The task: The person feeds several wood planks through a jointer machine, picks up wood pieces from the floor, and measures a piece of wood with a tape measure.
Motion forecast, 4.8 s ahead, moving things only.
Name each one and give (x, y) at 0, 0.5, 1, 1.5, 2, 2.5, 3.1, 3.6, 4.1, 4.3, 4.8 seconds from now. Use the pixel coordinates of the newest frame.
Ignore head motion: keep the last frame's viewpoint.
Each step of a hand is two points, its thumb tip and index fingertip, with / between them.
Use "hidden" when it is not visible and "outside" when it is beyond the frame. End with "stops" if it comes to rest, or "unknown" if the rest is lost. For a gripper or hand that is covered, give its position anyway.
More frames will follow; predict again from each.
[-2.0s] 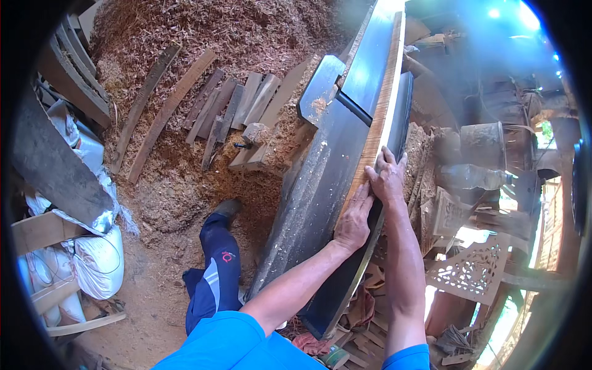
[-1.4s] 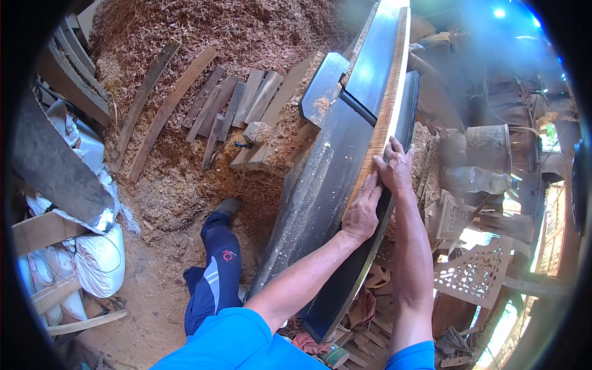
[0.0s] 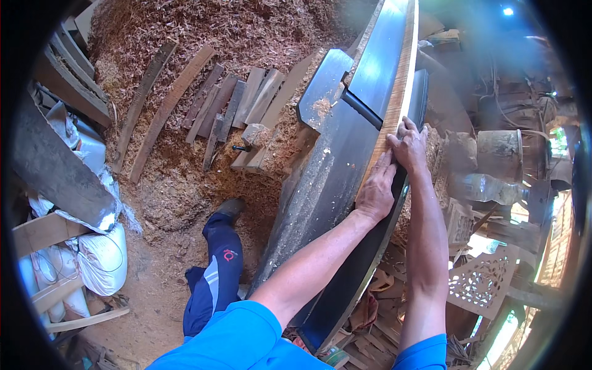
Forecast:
long planed wooden plank: (401, 91) (402, 87) (402, 84) (403, 77) (405, 73) (407, 67) (407, 61) (413, 61) (411, 60) (407, 57) (408, 51)
left hand: (385, 179)/(394, 161) (388, 171)/(397, 152) (392, 159)/(400, 142) (394, 149)/(402, 132) (399, 139)/(405, 129) (404, 129)/(407, 126) (409, 120)/(411, 117) (413, 113)/(416, 111) (413, 109)/(414, 108) (411, 107)/(413, 106) (409, 99)/(412, 94)
right hand: (389, 136)/(400, 125) (391, 129)/(401, 119) (392, 122)/(401, 113) (394, 113)/(403, 105) (396, 106)/(404, 101) (402, 101)/(403, 98) (405, 94)/(406, 90) (409, 89)/(409, 84) (408, 89)/(408, 87) (406, 86)/(407, 84) (400, 77)/(414, 66)

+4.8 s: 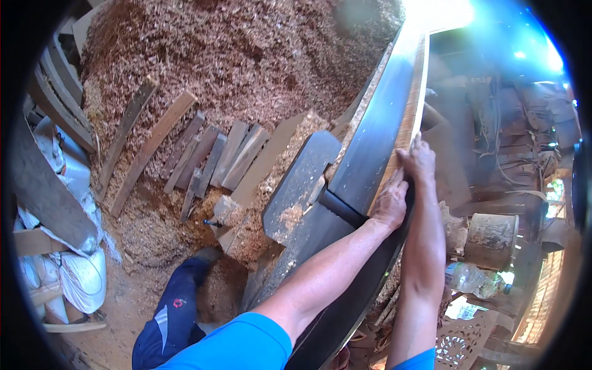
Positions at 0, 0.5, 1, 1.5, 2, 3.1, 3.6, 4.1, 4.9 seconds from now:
long planed wooden plank: (412, 116) (413, 120) (349, 354) outside outside outside outside hidden hidden
thick rough brown wooden plank: (150, 148) (150, 148) (150, 148) (150, 148) (150, 148) (150, 148) (150, 148) (155, 153) (149, 166)
left hand: (402, 188)/(406, 180) (401, 144)/(400, 135) (397, 209)/(401, 228) outside outside (140, 332)/(145, 324) (126, 324)/(128, 317) (118, 234)/(116, 226) (132, 200)/(127, 182)
right hand: (398, 152)/(415, 137) (415, 159)/(426, 144) outside outside (74, 337)/(82, 347) (131, 360)/(130, 363) (116, 340)/(118, 341) outside outside

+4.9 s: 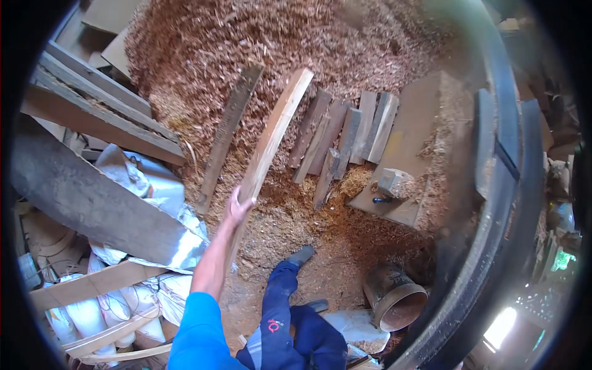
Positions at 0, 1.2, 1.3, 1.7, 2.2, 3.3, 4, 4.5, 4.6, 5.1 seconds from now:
thick rough brown wooden plank: (262, 162) outside outside outside outside (464, 283) (478, 220) (484, 201) (484, 198) (490, 178)
left hand: (257, 201)/(244, 184) (430, 321)/(403, 283) (454, 340)/(440, 313) (444, 352)/(446, 333) (438, 329)/(448, 312) (439, 293)/(427, 272) (445, 289)/(428, 268) (446, 291)/(428, 270) unknown
right hand: (464, 363)/(460, 361) outside outside outside outside/(416, 368) (470, 259)/(488, 240) (494, 189)/(504, 172) (500, 166)/(507, 150) (500, 161)/(507, 146) (503, 138)/(508, 124)

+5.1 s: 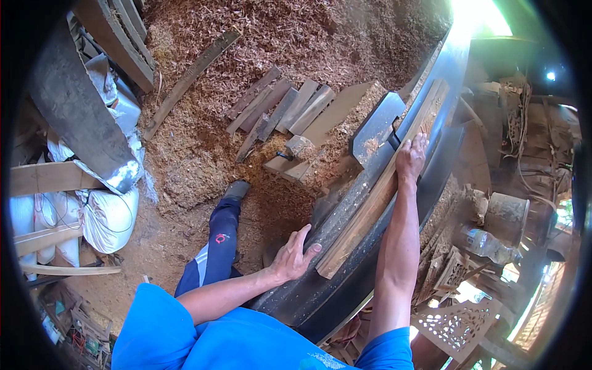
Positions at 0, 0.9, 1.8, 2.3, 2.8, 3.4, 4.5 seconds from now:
thick rough brown wooden plank: (393, 176) (428, 138) (383, 237) (318, 287) (338, 262) (357, 236) (386, 198)
left hand: (318, 247)/(306, 226) (321, 253)/(307, 229) (317, 235)/(308, 217) (314, 230)/(307, 216) (317, 237)/(307, 220) unknown
right hand: (409, 140)/(421, 133) (426, 105)/(437, 102) (372, 241)/(400, 227) (307, 288)/(331, 278) (350, 235)/(368, 221) (378, 199)/(393, 186) (411, 148)/(421, 139)

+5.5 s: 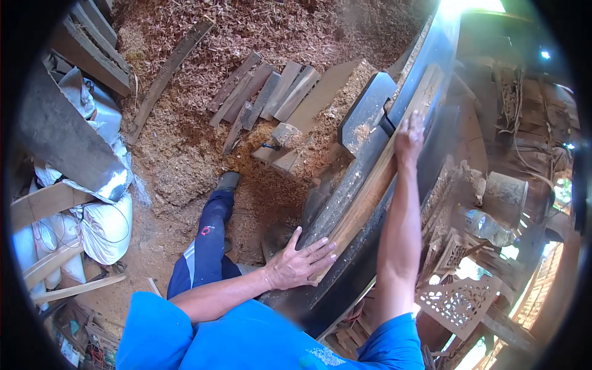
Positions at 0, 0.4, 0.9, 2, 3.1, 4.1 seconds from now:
thick rough brown wooden plank: (388, 166) (385, 169) (395, 153) (412, 102) (325, 277) (340, 248)
left hand: (316, 285)/(336, 258) (317, 281)/(335, 253) (318, 283)/(331, 247) (319, 282)/(329, 255) (351, 283)/(365, 261) (372, 198)/(388, 184)
right hand: (408, 120)/(417, 111) (390, 153)/(400, 140) (401, 131)/(408, 120) (420, 83)/(432, 82) (290, 305)/(308, 297) (304, 291)/(320, 279)

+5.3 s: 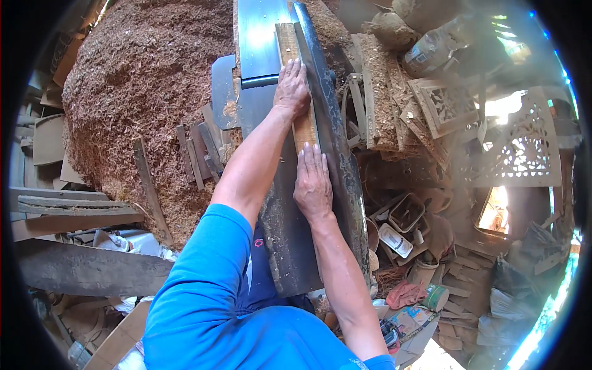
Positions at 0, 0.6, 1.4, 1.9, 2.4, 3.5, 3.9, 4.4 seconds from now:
thick rough brown wooden plank: (305, 139) (302, 107) (302, 81) (293, 76) (298, 54) (287, 15) (300, 12) (200, 18)
right hand: (304, 174)/(305, 152) (300, 138)/(299, 116) (295, 99)/(295, 82) (291, 76)/(290, 60) (291, 55)/(290, 42) (277, 8)/(281, 2) outside outside/(218, 4)

